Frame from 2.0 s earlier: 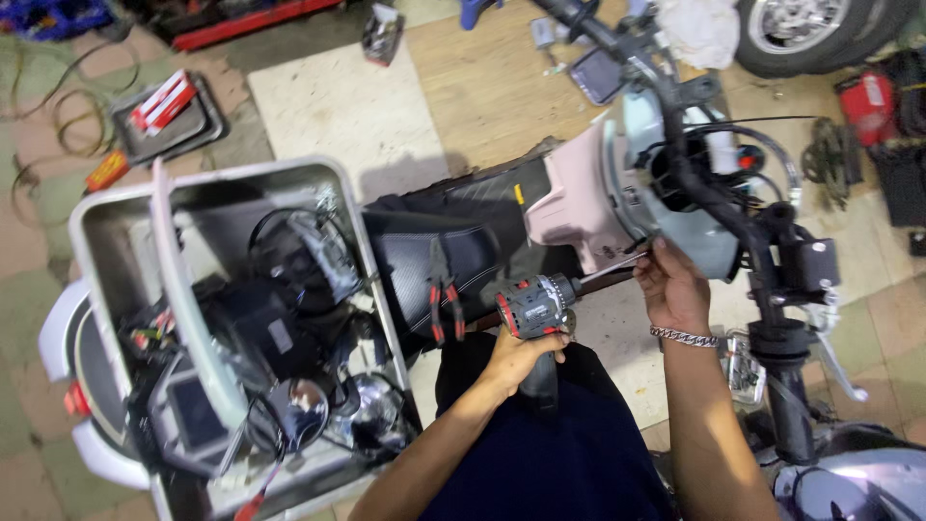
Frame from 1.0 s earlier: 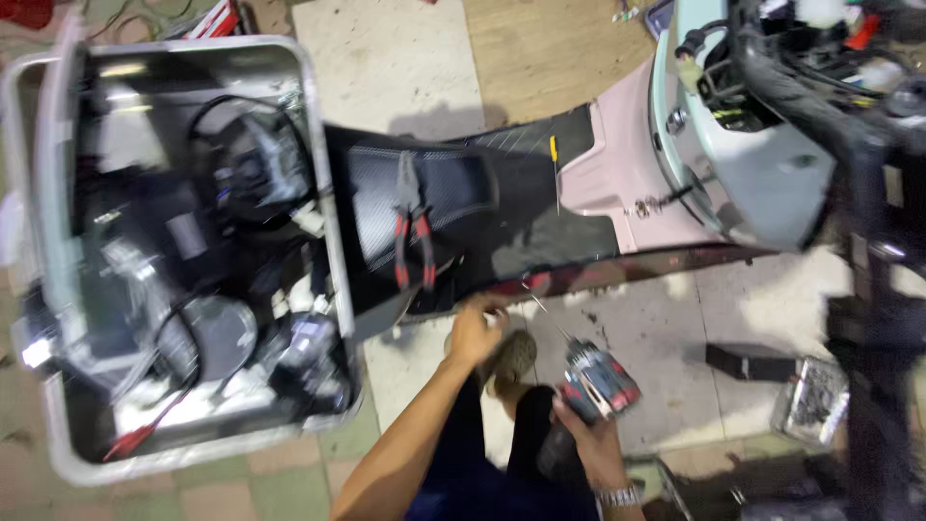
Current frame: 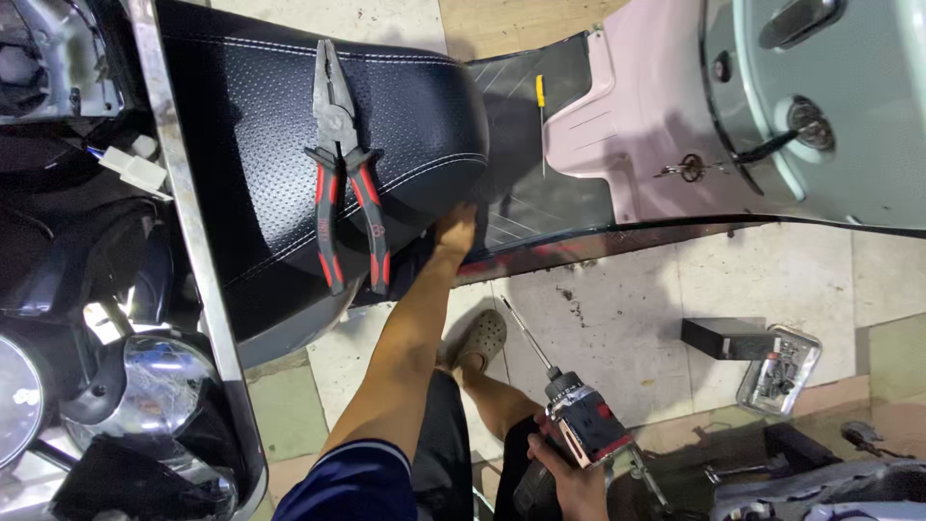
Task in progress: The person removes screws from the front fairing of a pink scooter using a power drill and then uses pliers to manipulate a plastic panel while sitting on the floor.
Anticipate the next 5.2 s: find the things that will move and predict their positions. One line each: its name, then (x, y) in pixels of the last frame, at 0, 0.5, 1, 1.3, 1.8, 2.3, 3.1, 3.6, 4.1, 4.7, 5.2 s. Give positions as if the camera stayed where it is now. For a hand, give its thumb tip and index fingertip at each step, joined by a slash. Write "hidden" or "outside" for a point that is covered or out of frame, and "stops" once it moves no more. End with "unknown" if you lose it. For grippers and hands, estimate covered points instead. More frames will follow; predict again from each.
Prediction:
grey and red cordless drill: (582, 423) (608, 463) outside (497, 383) (529, 266) (536, 262) (541, 267) (539, 260) (532, 268) (530, 281) (592, 259)
left hand: (485, 210)/(483, 197) (510, 377)/(495, 347) outside (534, 425)/(529, 392) (542, 286)/(548, 277) (548, 282)/(556, 275) (548, 287)/(544, 272) (548, 282)/(549, 270) (544, 292)/(547, 285) (546, 309)/(551, 297) (598, 286)/(598, 281)
right hand: (533, 443)/(546, 424) (548, 491)/(562, 466) outside (556, 431)/(542, 395) (595, 235)/(588, 231) (607, 239)/(602, 233) (611, 242)/(605, 234) (613, 238)/(608, 227) (625, 230)/(614, 216) (639, 254)/(623, 239) (670, 256)/(656, 253)

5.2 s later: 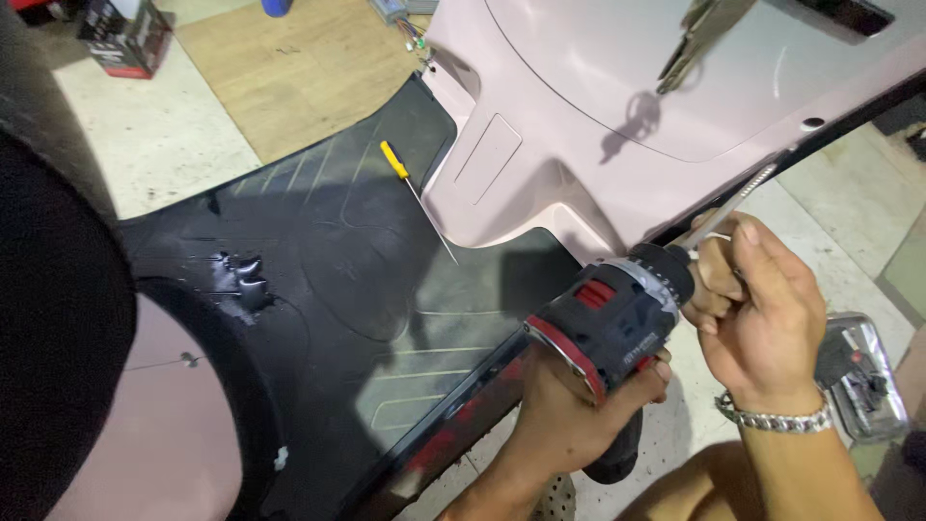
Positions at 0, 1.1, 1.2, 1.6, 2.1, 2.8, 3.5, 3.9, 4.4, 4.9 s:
grey and red cordless drill: (608, 321) (718, 288) (712, 286) (696, 282) (688, 260) (649, 287) (552, 405) (777, 520) hidden hidden
left hand: (662, 373)/(652, 362) (712, 367)/(693, 335) (701, 365)/(687, 330) (687, 350)/(672, 314) (682, 335)/(655, 278) (667, 357)/(629, 318) (587, 477)/(554, 421) outside unknown
right hand: (753, 234)/(720, 244) (809, 197)/(774, 206) (805, 197)/(770, 206) (807, 191)/(775, 199) (801, 179)/(764, 195) (868, 165)/(742, 188) (741, 175)/(710, 194) outside/(924, 169) outside outside

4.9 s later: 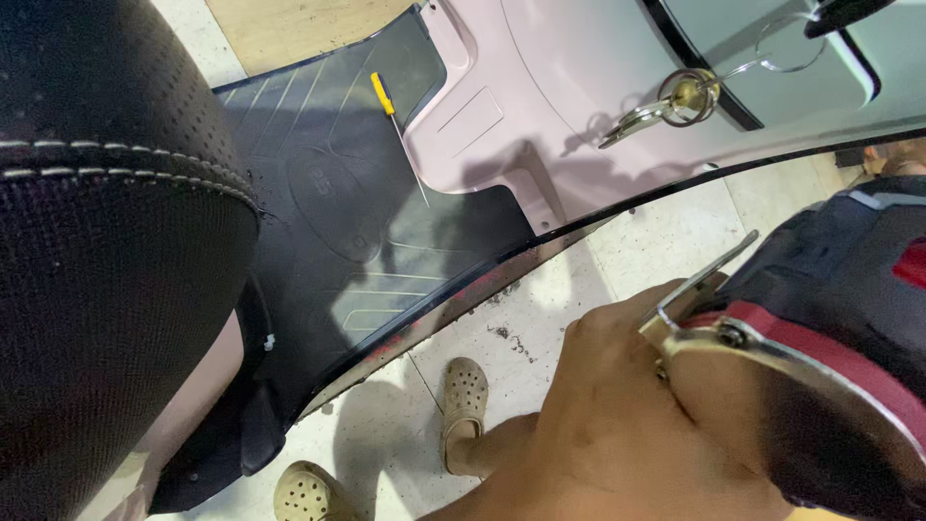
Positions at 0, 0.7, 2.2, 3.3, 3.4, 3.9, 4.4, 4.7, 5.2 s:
grey and red cordless drill: (825, 340) (901, 360) (726, 394) hidden hidden outside outside outside (758, 112)
left hand: (772, 466)/(771, 371) (765, 403)/(788, 289) (671, 467)/(659, 367) unknown
right hand: outside/(852, 247) outside/(869, 210) outside unknown

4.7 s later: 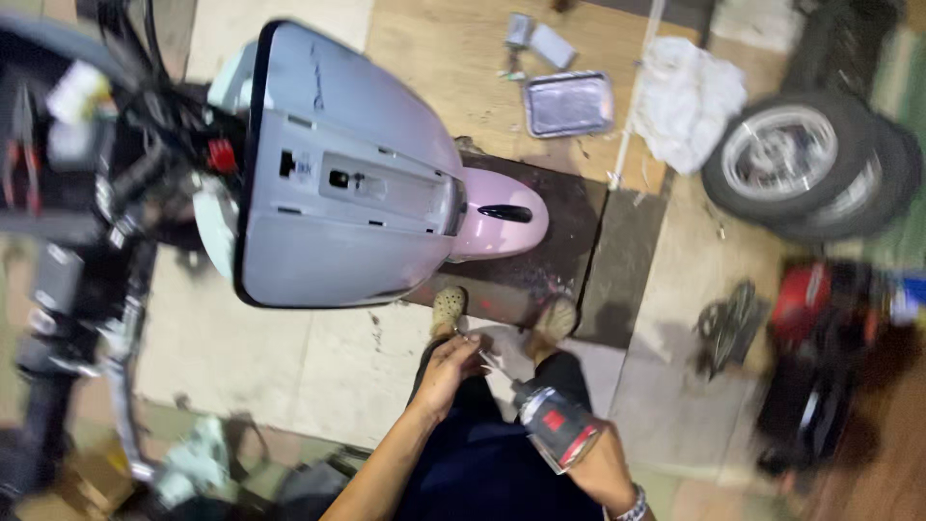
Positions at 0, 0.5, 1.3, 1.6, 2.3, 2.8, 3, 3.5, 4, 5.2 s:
grey and red cordless drill: (556, 423) (499, 311) (453, 276) stops
left hand: (475, 340)/(485, 351) (453, 297)/(455, 304) (424, 268)/(412, 263) (423, 266)/(407, 261) (423, 266)/(411, 262) (426, 266)/(413, 263) (424, 265)/(413, 262) (412, 264)/(409, 259) stops
right hand: (541, 438)/(549, 422) (510, 307)/(509, 302) (445, 290)/(444, 283) (442, 288)/(442, 281) (447, 286)/(444, 279) (446, 287)/(444, 282) stops

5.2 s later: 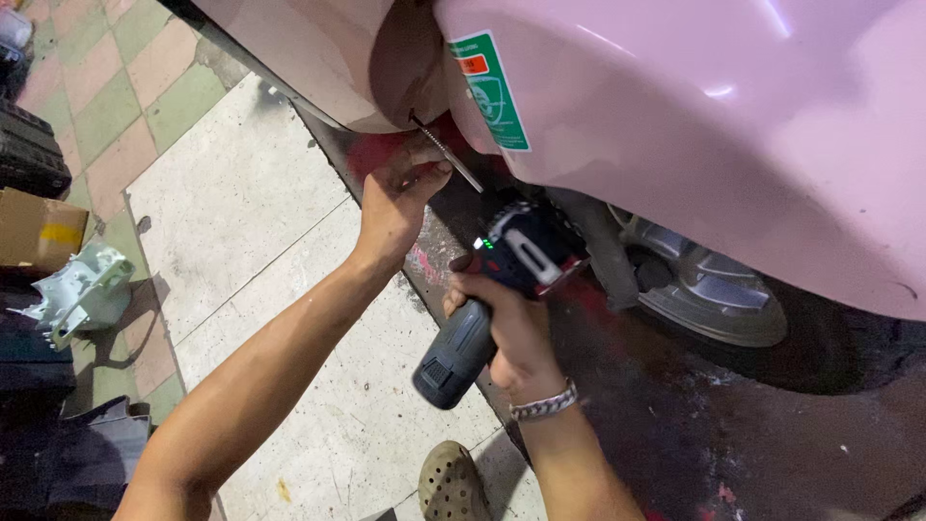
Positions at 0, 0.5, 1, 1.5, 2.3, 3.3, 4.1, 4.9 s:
grey and red cordless drill: (524, 253) (529, 250) (529, 267) (464, 253) (438, 225) (460, 206) (483, 222) outside
left hand: (441, 172)/(444, 155) (443, 173)/(445, 152) (406, 121)/(432, 113) (431, 183)/(451, 183) (383, 145)/(415, 152) (396, 119)/(428, 136) (389, 115)/(430, 111) (539, 258)/(524, 276)
right hand: (455, 280)/(459, 270) (464, 285)/(467, 282) (463, 302)/(470, 295) (434, 300)/(446, 270) (419, 270)/(437, 246) (422, 249)/(458, 215) (440, 269)/(458, 245) (761, 515)/(733, 449)

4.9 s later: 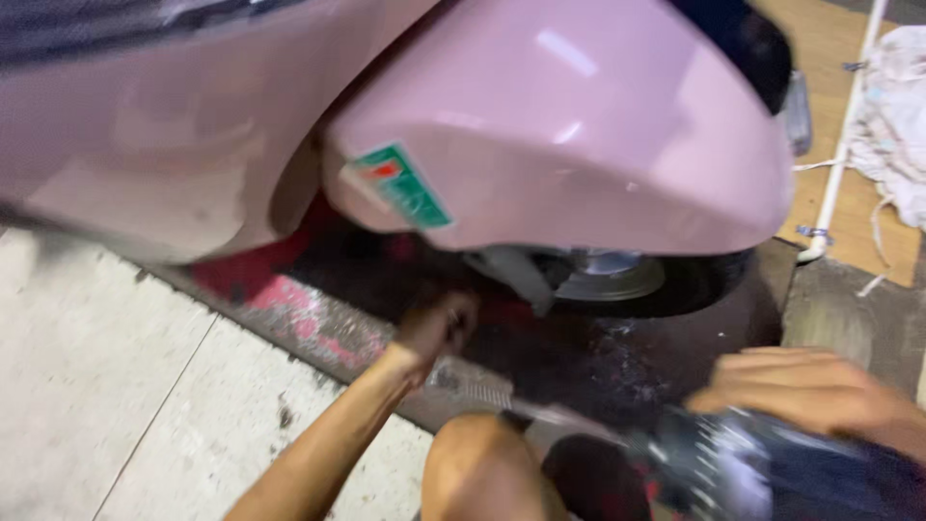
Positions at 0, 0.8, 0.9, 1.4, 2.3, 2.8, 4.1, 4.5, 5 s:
grey and red cordless drill: (774, 470) outside outside (628, 27) (568, 1) (556, 4) outside outside outside
left hand: (469, 304)/(464, 327) (759, 108)/(754, 135) (720, 155)/(712, 177) (584, 144)/(584, 134) outside outside/(507, 7) (528, 26)/(512, 4) (532, 10)/outside (529, 15)/outside
right hand: (747, 430)/(705, 391) (785, 6)/outside outside (643, 46)/(616, 11) (586, 28)/(562, 7) (575, 29)/(554, 10) outside outside outside

